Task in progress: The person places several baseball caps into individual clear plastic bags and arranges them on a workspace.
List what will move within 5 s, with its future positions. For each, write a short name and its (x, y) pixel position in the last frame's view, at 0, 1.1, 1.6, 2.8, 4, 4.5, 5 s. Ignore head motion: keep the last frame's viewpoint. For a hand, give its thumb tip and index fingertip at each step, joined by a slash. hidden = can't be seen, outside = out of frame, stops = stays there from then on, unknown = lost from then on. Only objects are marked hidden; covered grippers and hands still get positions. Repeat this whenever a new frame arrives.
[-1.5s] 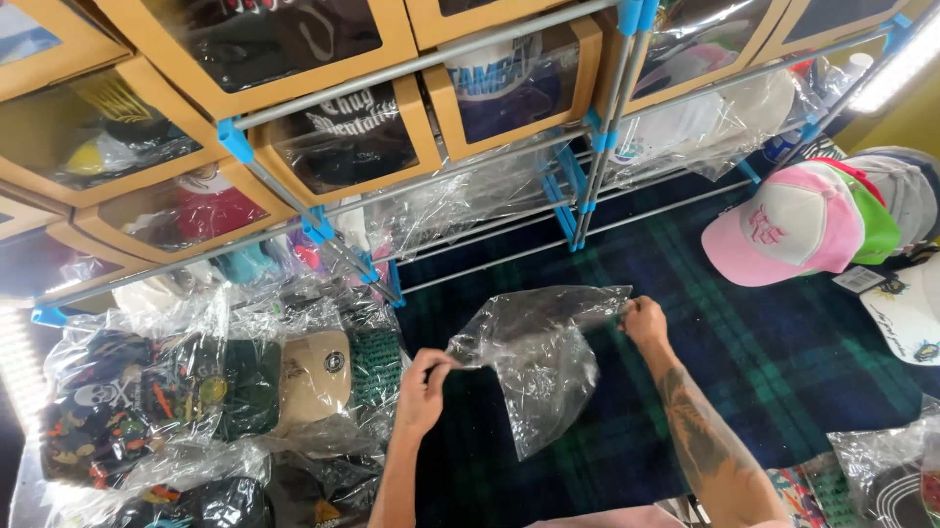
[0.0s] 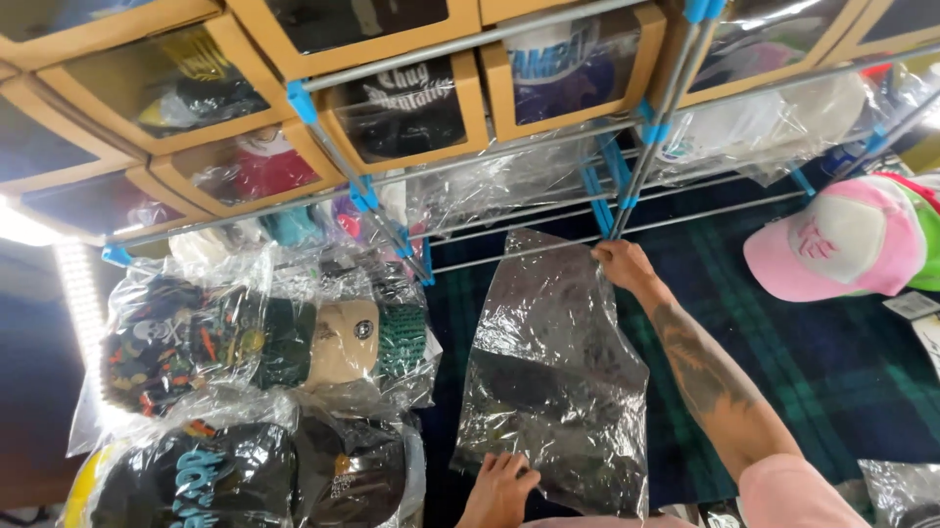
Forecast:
clear plastic bag: (555, 374) (541, 366) (526, 321) (526, 321) (526, 321) (516, 343) (517, 347)
white NY baseball cap: (930, 340) (930, 340) (930, 340) outside (632, 385) (629, 375) (657, 386)
left hand: (525, 480)/(533, 479) (531, 449)/(506, 409) (696, 336)/(691, 297) (898, 372)/(899, 366) (558, 478)/(550, 434) (528, 481)/(533, 477) (555, 453)/(555, 451)
right hand: (602, 251)/(594, 254) (559, 378)/(567, 346) (720, 322)/(737, 310) outside (677, 429)/(667, 413) (669, 424)/(668, 416) (702, 437)/(694, 422)

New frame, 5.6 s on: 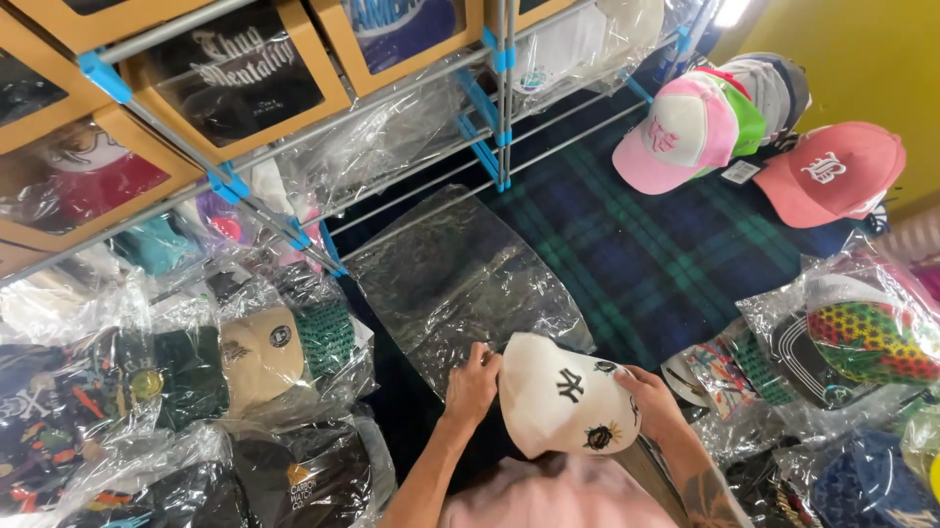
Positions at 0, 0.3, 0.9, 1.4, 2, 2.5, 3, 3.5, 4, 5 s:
clear plastic bag: (470, 293) (457, 285) (435, 282) (454, 273) (442, 284) (480, 316) (517, 337) (516, 339) (524, 339) (498, 340)
white NY baseball cap: (566, 395) (551, 356) (496, 316) (489, 295) (457, 297) (446, 271) (469, 277) (471, 293) (476, 290) (466, 286)
left hand: (491, 361)/(494, 361) (486, 355)/(496, 328) (504, 368)/(531, 340) (521, 361)/(528, 344) (512, 365)/(519, 360) (564, 421)/(573, 403) (503, 387)/(510, 381) (561, 410)/(548, 368) (487, 346)/(451, 327) (424, 341)/(406, 314)
right hand: (617, 369)/(608, 369) (609, 357)/(604, 367) (561, 334)/(545, 330) (547, 326)/(537, 315) (506, 331)/(512, 304) (491, 319)/(498, 295) (556, 364)/(566, 347) (541, 317)/(537, 284) (522, 308)/(521, 275) (548, 261)/(536, 243)

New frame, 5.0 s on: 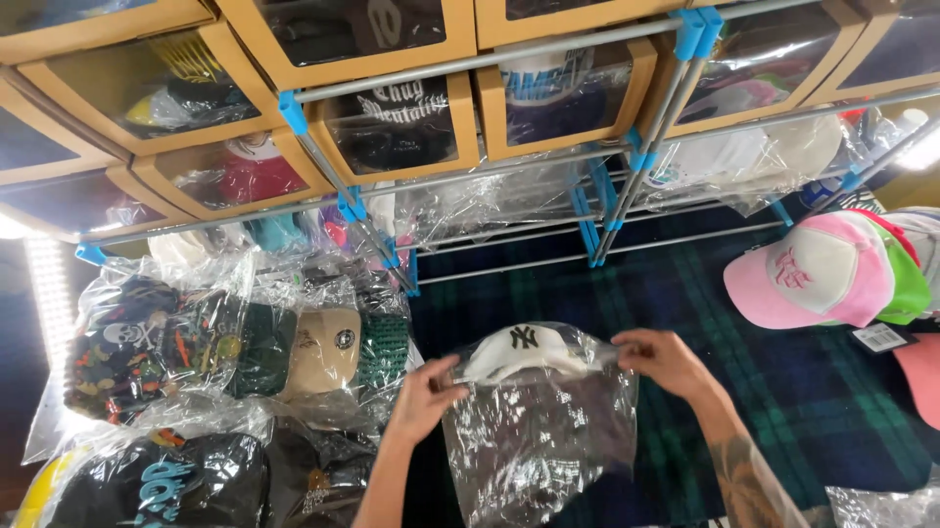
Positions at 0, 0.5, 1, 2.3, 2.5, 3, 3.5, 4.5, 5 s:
clear plastic bag: (539, 411) (534, 350) (536, 369) (541, 381) (545, 386) (446, 379) outside outside (150, 428)
white NY baseball cap: (526, 355) (529, 345) (532, 374) (539, 374) (544, 378) (448, 369) outside outside (148, 433)
left hand: (468, 393)/(460, 359) (459, 408)/(457, 401) (516, 405)/(493, 370) (512, 420)/(508, 412) (512, 413)/(508, 410) (432, 395)/(419, 394) (89, 514)/outside (163, 453)/(88, 445) (416, 300)/(406, 280)
right hand: (618, 360)/(611, 336) (638, 389)/(635, 391) (558, 393)/(571, 356) (580, 412)/(590, 423) (586, 413)/(596, 424) (521, 392)/(520, 364) (206, 421)/(213, 404) (275, 435)/(289, 433) (432, 309)/(431, 314)

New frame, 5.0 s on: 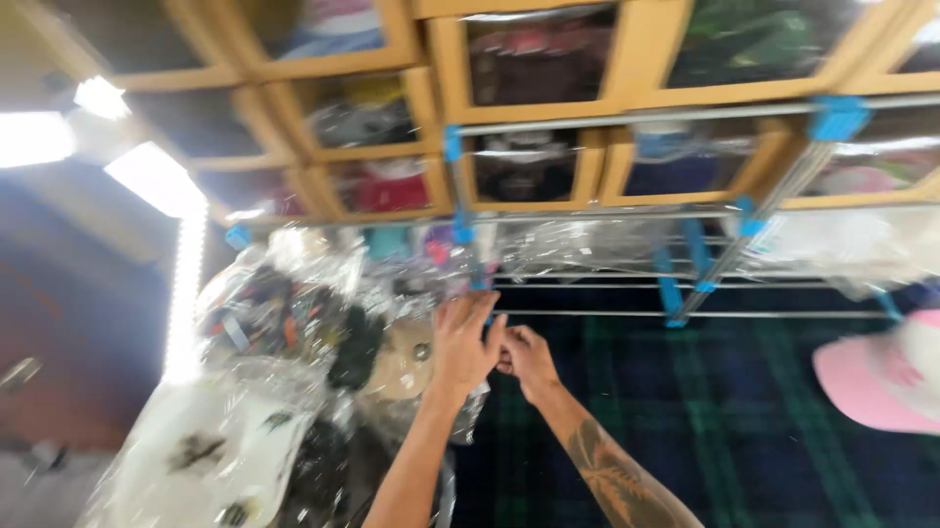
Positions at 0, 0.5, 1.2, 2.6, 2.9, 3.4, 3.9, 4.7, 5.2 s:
clear plastic bag: hidden hidden (641, 245) (671, 396) (632, 413) (604, 416) (584, 416) (716, 354) (716, 354)
left hand: (504, 316)/(498, 296) (618, 272)/(617, 259) (625, 242)/(633, 214) (553, 418)/(525, 394) (545, 509)/(546, 504) outside (588, 527)/(574, 480) (876, 434)/(871, 431) outside
right hand: (503, 333)/(501, 337) (663, 250)/(666, 255) (649, 289)/(638, 290) (774, 358)/(760, 358) (676, 322)/(676, 318) (638, 418)/(665, 398) (615, 450)/(622, 421) (918, 463)/(918, 464) outside

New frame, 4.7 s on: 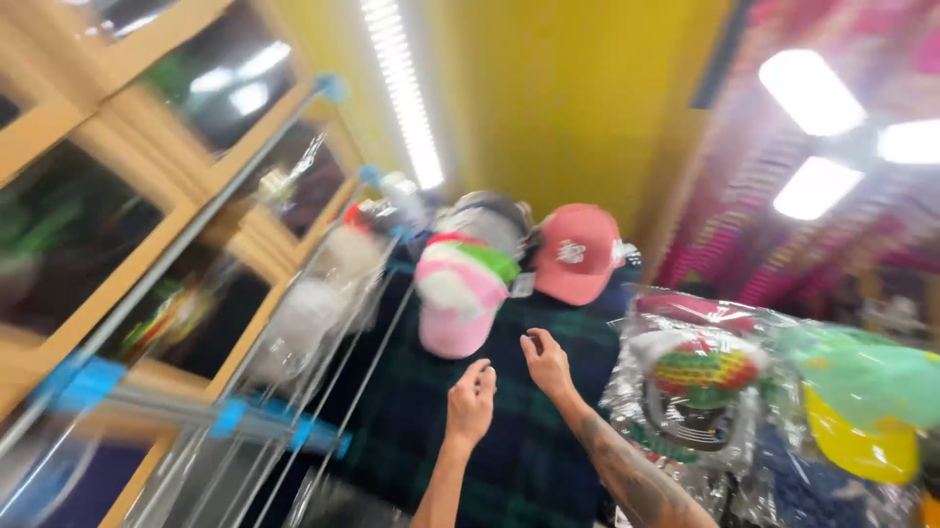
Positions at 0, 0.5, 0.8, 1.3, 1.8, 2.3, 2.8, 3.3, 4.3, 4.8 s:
clear plastic bag: (367, 510) (367, 510) (367, 510) (367, 510) (367, 510) outside outside outside outside outside
salmon pink B baseball cap: (577, 254) (567, 264) (574, 259) (525, 316) outside outside outside outside outside outside
left hand: (489, 370)/(490, 362) (543, 283)/(538, 295) (559, 286)/(553, 288) (509, 394)/(498, 380) outside outside outside outside outside outside
right hand: (522, 338)/(524, 334) (572, 300)/(573, 312) (584, 300)/(589, 301) (556, 372)/(549, 355) outside outside outside outside outside outside

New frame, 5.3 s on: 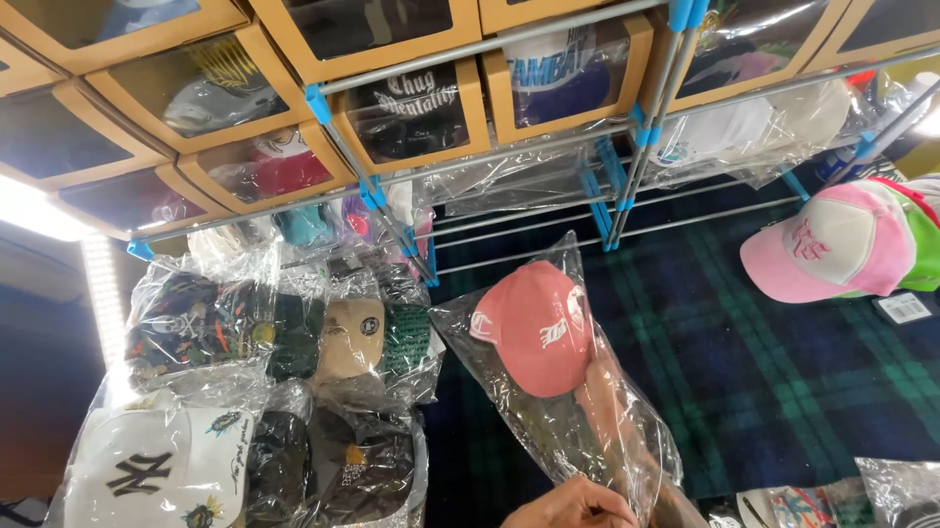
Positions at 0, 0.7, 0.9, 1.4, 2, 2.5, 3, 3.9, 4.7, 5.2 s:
clear plastic bag: (556, 365) (580, 385) (584, 385) (566, 397) (581, 388) (567, 387) (568, 388) (578, 398) (556, 368) (559, 361)
salmon pink B baseball cap: (536, 327) (548, 334) (550, 334) (558, 342) (558, 326) (553, 322) (553, 327) (547, 328) (548, 369) (556, 358)
right hand: (601, 341)/(588, 325) (705, 439)/(713, 435) (754, 415)/(759, 425) (628, 378)/(637, 390) (512, 370)/(505, 344) (603, 362)/(610, 332) (588, 378)/(603, 343) (639, 355)/(644, 317) (644, 414)/(641, 408) (583, 385)/(609, 350)

